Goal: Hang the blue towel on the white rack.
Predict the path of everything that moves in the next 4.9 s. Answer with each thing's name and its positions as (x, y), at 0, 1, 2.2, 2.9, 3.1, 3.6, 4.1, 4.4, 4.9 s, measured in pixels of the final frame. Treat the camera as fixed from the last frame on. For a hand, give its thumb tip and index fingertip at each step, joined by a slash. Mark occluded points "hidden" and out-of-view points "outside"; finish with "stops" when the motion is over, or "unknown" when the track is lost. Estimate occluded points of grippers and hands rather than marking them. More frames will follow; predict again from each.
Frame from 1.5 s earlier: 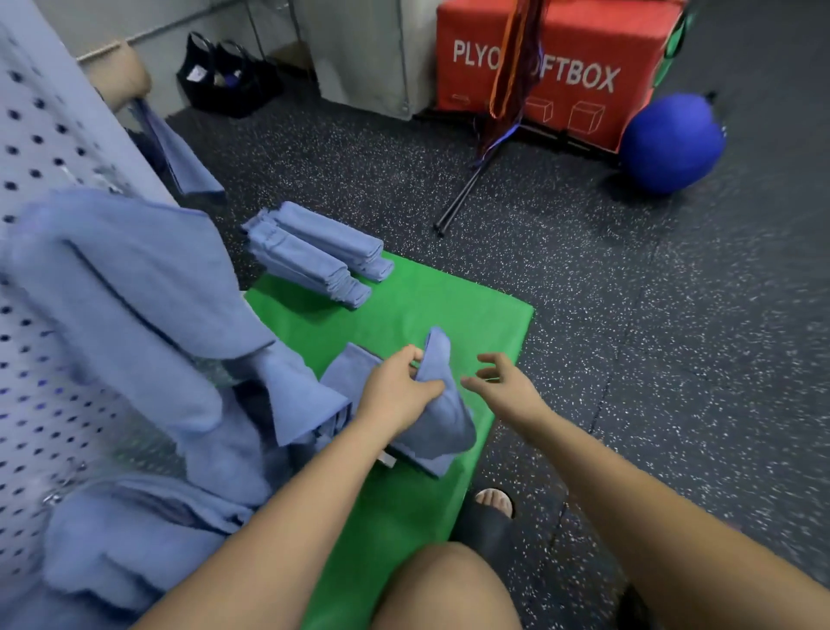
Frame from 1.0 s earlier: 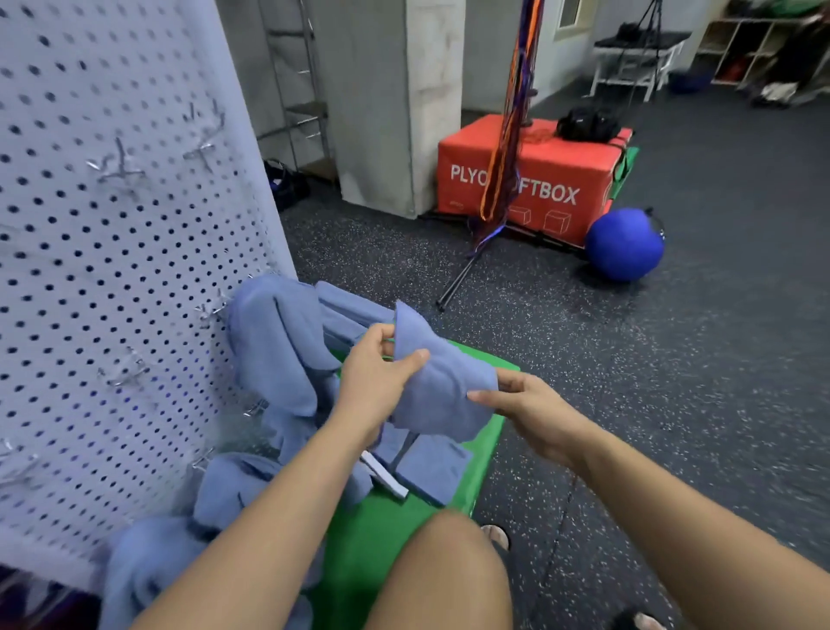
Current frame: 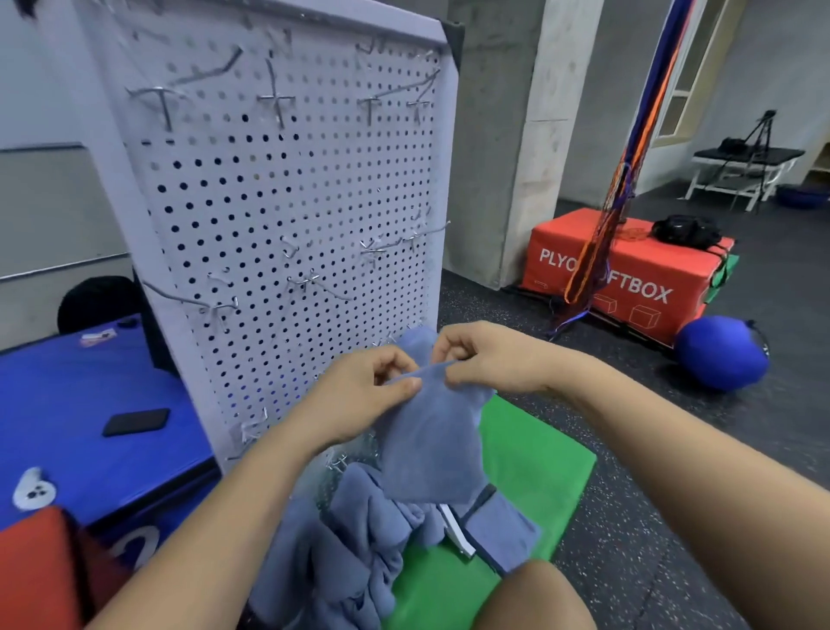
blue towel: (432, 439) (402, 411) (384, 417) stops
blue towel: (466, 479) (466, 479) (466, 479) (447, 474) (475, 478) (561, 486) (606, 481) (536, 443) (403, 483)
left hand: (418, 384)/(416, 382) (379, 367)/(395, 360) (500, 494)/(504, 493) (465, 499)/(461, 488) (491, 497)/(486, 492) (560, 494)/(565, 488) (583, 469)/(578, 456) (532, 405)/(533, 388) (399, 431)/(383, 438)
right hand: (454, 379)/(441, 372) (411, 362)/(411, 376) (543, 503)/(537, 507) (516, 518)/(509, 519) (514, 499)/(517, 494) (571, 474)/(576, 472) (593, 436)/(619, 433) (551, 409)/(569, 402) (414, 427)/(425, 417)

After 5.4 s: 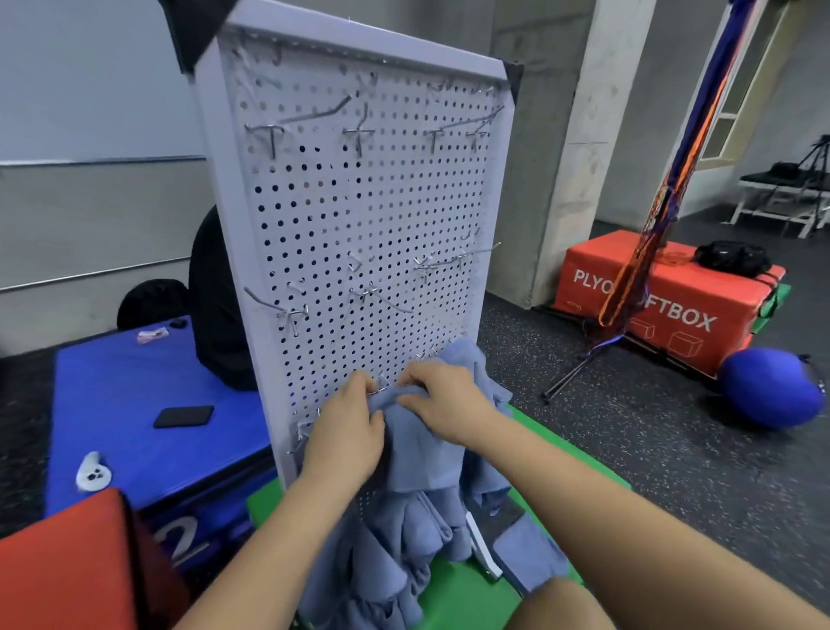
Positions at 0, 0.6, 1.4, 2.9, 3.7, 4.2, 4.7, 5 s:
blue towel: (418, 448) (399, 466) (384, 449) stops
blue towel: (529, 551) (529, 551) (529, 551) (542, 574) (590, 489) (422, 516) (304, 492) (320, 473)
left hand: (373, 409)/(372, 395) (392, 426)/(388, 419) (532, 453)/(534, 455) (564, 529)/(559, 524) (605, 488)/(570, 472) (467, 467)/(452, 461) (287, 440)/(289, 444) (275, 446)/(267, 455)
right hand: (405, 397)/(406, 390) (398, 419)/(403, 409) (528, 451)/(521, 472) (564, 524)/(580, 530) (667, 422)/(664, 419) (503, 461)/(463, 451) (320, 436)/(325, 440) (319, 435)/(328, 432)

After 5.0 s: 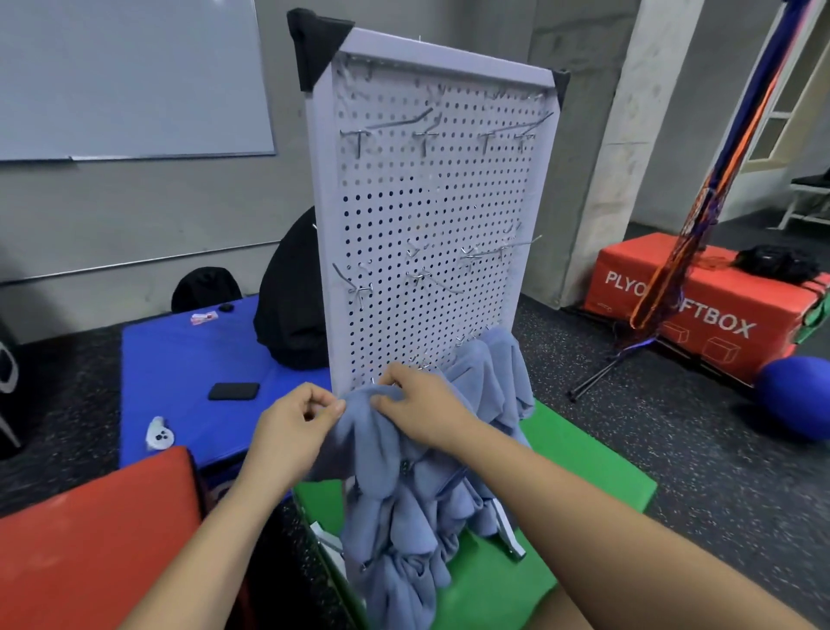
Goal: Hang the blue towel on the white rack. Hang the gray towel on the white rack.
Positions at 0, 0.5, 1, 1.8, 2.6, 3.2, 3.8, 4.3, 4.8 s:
blue towel: (363, 442) (366, 471) (402, 404) stops
gray towel with plaid stripe: (522, 495) (522, 495) (522, 495) (522, 495) (557, 492) (646, 480) (673, 423) (606, 414) (576, 434)
left hand: (339, 404)/(333, 411) (345, 424)/(349, 419) (496, 406)/(501, 408) (542, 502)/(538, 488) (563, 510)/(562, 502) (613, 456)/(622, 436) (686, 471)/(687, 428) (589, 346)/(571, 338) (587, 369)/(571, 370)
right hand: (377, 397)/(384, 395) (356, 418)/(355, 408) (503, 419)/(495, 416) (585, 518)/(580, 515) (593, 535)/(594, 518) (660, 485)/(650, 470) (652, 400)/(666, 387) (616, 392)/(617, 338) (595, 426)/(591, 358)

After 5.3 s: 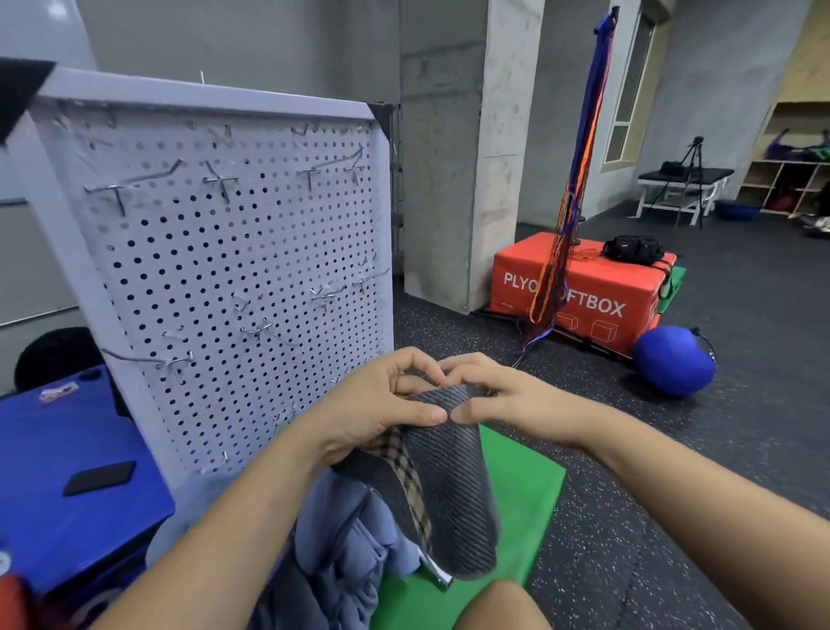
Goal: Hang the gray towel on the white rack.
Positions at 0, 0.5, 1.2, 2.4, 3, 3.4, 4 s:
gray towel with plaid stripe: (434, 474) (419, 339) (386, 335) (388, 332) (389, 323) (386, 319) (393, 327)
left hand: (440, 418)/(438, 387) (407, 276)/(408, 266) (367, 268)/(374, 261) (347, 276)/(360, 273) (379, 269)/(378, 256) (379, 289)/(370, 264) (364, 317)/(353, 304)
right hand: (450, 417)/(438, 397) (423, 275)/(427, 285) (395, 274)/(391, 278) (367, 271)/(377, 277) (380, 292)/(401, 267) (413, 343)/(419, 297) (420, 330)/(397, 294)

